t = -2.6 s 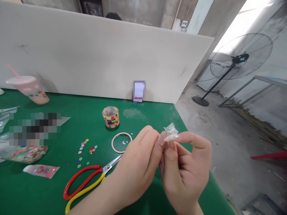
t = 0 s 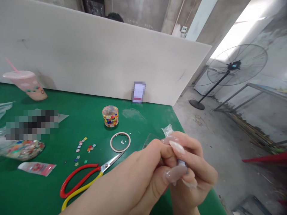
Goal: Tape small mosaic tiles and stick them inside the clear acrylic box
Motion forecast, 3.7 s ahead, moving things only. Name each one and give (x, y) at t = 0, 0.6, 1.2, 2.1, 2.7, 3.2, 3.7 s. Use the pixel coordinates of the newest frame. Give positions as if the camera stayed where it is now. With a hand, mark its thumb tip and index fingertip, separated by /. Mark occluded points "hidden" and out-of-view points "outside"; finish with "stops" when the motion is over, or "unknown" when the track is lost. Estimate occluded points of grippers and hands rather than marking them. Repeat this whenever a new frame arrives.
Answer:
small pale mosaic tile with tape: (181, 164) (178, 163) (169, 144) (173, 155) (175, 163) (179, 149) (183, 159)
left hand: (179, 163)/(177, 180) (186, 164)/(171, 174) (167, 131)/(159, 152) (176, 144)/(182, 154) (175, 142)/(185, 151) (174, 153)/(182, 150) (175, 154)/(184, 154)
right hand: (179, 171)/(174, 150) (178, 167)/(170, 152) (176, 151)/(158, 128) (186, 148)/(166, 140) (182, 143)/(163, 144) (187, 149)/(175, 147) (191, 155)/(179, 154)

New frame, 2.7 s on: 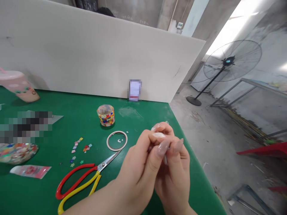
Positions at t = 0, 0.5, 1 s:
small pale mosaic tile with tape: (165, 159) (169, 146) (172, 155)
left hand: (165, 139)/(176, 148) (165, 149)/(172, 146) (165, 151)/(175, 150)
right hand: (172, 140)/(153, 141) (176, 145)/(165, 144) (179, 151)/(167, 151)

